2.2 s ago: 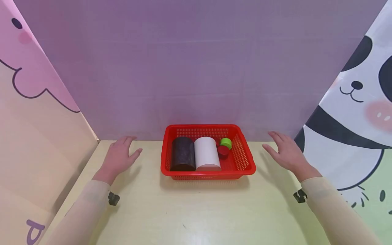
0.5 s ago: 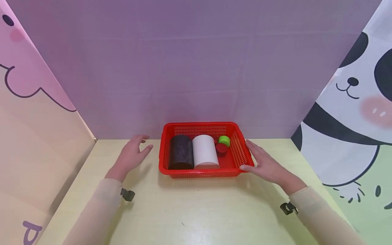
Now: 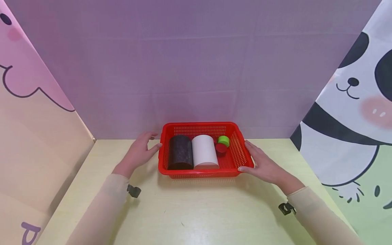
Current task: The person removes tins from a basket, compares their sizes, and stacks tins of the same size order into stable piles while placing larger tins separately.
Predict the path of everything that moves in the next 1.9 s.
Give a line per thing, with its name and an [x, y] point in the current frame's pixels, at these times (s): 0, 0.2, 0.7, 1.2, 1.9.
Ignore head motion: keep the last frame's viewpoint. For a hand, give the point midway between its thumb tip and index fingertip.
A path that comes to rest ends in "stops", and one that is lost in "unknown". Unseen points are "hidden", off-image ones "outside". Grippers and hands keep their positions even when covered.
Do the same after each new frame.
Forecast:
left hand: [169, 140] [173, 139] [184, 139] [190, 142] [193, 145]

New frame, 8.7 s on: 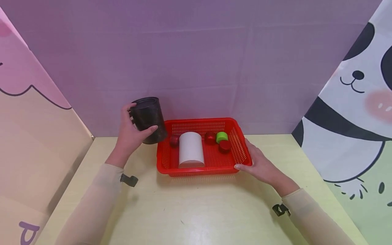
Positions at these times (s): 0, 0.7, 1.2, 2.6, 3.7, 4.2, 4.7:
large black tin: [149, 120] [137, 122] [141, 124] [146, 132] stops
left hand: [156, 116] [146, 120] [151, 124] [154, 132] [154, 132] [151, 131] [148, 129]

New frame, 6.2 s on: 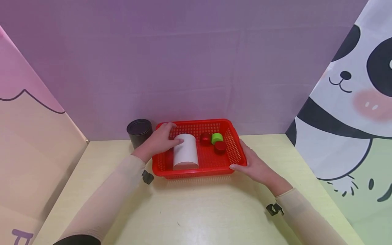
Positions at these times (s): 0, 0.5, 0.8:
left hand: [187, 135] [192, 140] [194, 143]

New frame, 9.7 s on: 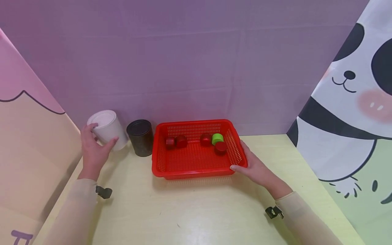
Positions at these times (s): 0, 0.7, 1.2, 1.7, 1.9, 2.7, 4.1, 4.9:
large white tin: [108, 131] [114, 134] [116, 136] stops
left hand: [118, 131] [124, 134] [125, 136] [126, 138] [126, 138] [125, 138] [129, 132] [173, 139]

